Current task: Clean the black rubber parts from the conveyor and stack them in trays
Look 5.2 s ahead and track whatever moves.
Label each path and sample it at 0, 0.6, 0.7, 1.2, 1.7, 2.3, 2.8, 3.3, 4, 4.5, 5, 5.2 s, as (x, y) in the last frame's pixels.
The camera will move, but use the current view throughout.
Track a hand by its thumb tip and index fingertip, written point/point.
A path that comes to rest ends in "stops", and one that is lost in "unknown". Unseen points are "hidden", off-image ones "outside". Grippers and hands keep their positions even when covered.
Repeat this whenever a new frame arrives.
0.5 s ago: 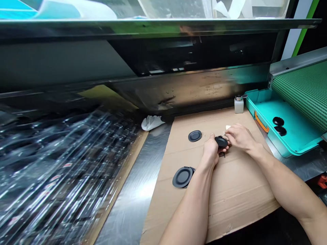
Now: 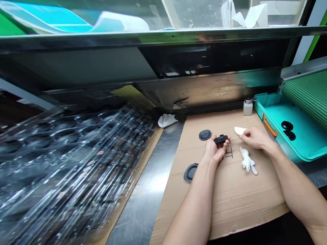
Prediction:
round black rubber part: (221, 140) (224, 134) (224, 131) (225, 134) (227, 130) (229, 136) (230, 141) (201, 133) (194, 130) stops
round black rubber part: hidden hidden hidden hidden hidden hidden hidden hidden outside outside (318, 92) (239, 120)
cream half-round sponge: (240, 131) (219, 139) (224, 134) (226, 140) (242, 129) (240, 129) (241, 129) (246, 129) (249, 129) (254, 127) stops
left hand: (217, 136)/(227, 134) (217, 131)/(225, 128) (218, 130)/(227, 127) (220, 133)/(226, 131) (230, 132)/(222, 125) (240, 139)/(225, 122) (234, 138)/(227, 132) (202, 140)/(201, 120) (200, 134)/(197, 124) (300, 92)/(293, 87) (326, 89)/(314, 87) (241, 110)/(242, 113)
right hand: (241, 135)/(243, 140) (221, 145)/(219, 140) (222, 144)/(218, 140) (226, 142)/(225, 140) (242, 133)/(242, 131) (242, 132)/(242, 128) (242, 132)/(242, 128) (241, 133)/(241, 130) (240, 134)/(241, 132) (240, 135)/(238, 133) unknown

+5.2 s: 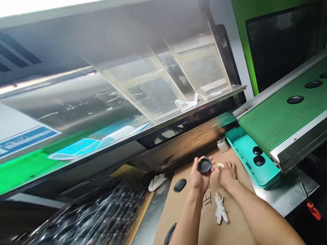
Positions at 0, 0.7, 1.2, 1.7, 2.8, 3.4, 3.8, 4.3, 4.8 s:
round black rubber part: (204, 165) (203, 178) (205, 176) (205, 177) (207, 179) stops
cream half-round sponge: (220, 165) (194, 177) (199, 173) (187, 189) (207, 167) (203, 175) (198, 174) (203, 170) (211, 172)
left hand: (203, 156)/(207, 156) (200, 175)/(205, 171) (200, 174)/(205, 171) (200, 174)/(205, 171) (200, 176)/(206, 170) (198, 177)/(204, 170) (203, 177)/(206, 173) (202, 176)/(206, 171) (198, 177)/(205, 170)
right hand: (220, 170)/(218, 170) (204, 183)/(204, 178) (209, 177)/(208, 172) (204, 188)/(202, 189) (216, 170)/(213, 163) (211, 171)/(212, 165) (207, 175)/(209, 168) (211, 170)/(214, 165) (218, 166)/(221, 162)

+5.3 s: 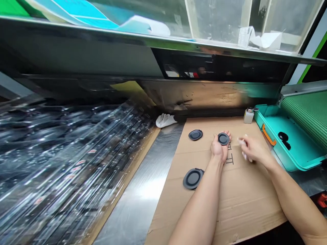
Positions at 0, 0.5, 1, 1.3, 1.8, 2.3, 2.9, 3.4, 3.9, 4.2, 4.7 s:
round black rubber part: (223, 139) (226, 137) (226, 138) (226, 138) (229, 140) (227, 137) (230, 141) (230, 140) (230, 139) (230, 138) (232, 142)
white cloth glove: (245, 151) (253, 108) (231, 132) (229, 135) (231, 133) (227, 142) (230, 137) (235, 146) (233, 141) (232, 139) (232, 135)
left hand: (215, 134)/(224, 130) (217, 133)/(226, 130) (217, 133)/(225, 130) (219, 133)/(226, 131) (223, 134)/(230, 131) (224, 134)/(231, 130) (226, 134)/(232, 133) (223, 134)/(230, 131) (224, 134)/(230, 132) (226, 134)/(233, 133) (228, 135)/(235, 133)
right hand: (243, 143)/(239, 141) (255, 108)/(252, 108) (234, 131)/(231, 128) (232, 139)/(228, 136) (230, 135)/(228, 135) (228, 141)/(225, 142) (233, 138)/(231, 139) (234, 144)/(233, 145) (234, 141)/(233, 142) (231, 140)/(229, 141) (234, 136)/(234, 137)

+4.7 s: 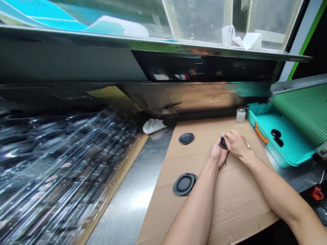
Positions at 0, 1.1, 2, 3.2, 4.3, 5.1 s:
round black rubber part: (224, 143) (217, 140) (217, 139) (224, 146) (214, 140) (218, 144)
white cloth glove: (223, 135) (232, 156) (238, 163) (226, 139) (238, 163) (238, 163)
cream half-round sponge: (248, 145) (248, 145) (235, 132) hidden (238, 138) (237, 135)
left hand: (220, 136)/(226, 134) (211, 136)/(219, 131) (205, 134)/(221, 133) (217, 133)/(226, 142) (207, 136)/(216, 131) (209, 138)/(219, 135)
right hand: (226, 136)/(225, 138) (226, 148)/(227, 151) (235, 135)/(236, 129) (227, 139)/(227, 142) (236, 139)/(236, 134) (232, 140)/(232, 139)

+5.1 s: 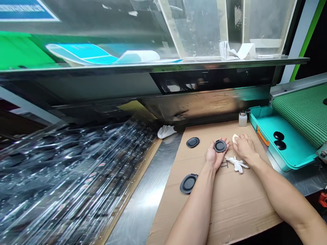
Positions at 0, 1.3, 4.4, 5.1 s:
round black rubber part: (220, 146) (233, 143) (191, 171) (196, 169)
left hand: (212, 140)/(221, 138) (235, 144)/(230, 137) (196, 172)/(194, 161) (196, 173)/(194, 160)

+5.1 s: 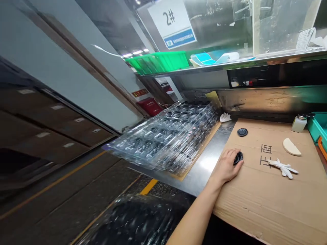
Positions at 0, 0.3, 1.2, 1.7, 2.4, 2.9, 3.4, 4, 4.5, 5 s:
round black rubber part: (238, 158) (234, 159) (231, 160) stops
round black rubber part: hidden hidden outside outside (266, 147) (264, 143) (261, 143) (269, 147) (271, 149) (272, 150)
white cloth glove: (283, 168) (283, 168) (283, 168) (283, 168) (283, 168) (283, 168) (276, 154) (268, 157) (273, 146) (278, 148)
cream half-round sponge: (291, 147) (291, 147) hidden hidden (280, 141) (287, 144) (295, 149) stops
left hand: (240, 162)/(241, 150) (240, 161)/(240, 150) outside outside (263, 140)/(267, 141) (261, 138)/(268, 137) (258, 138)/(266, 136) (267, 142)/(276, 143) stops

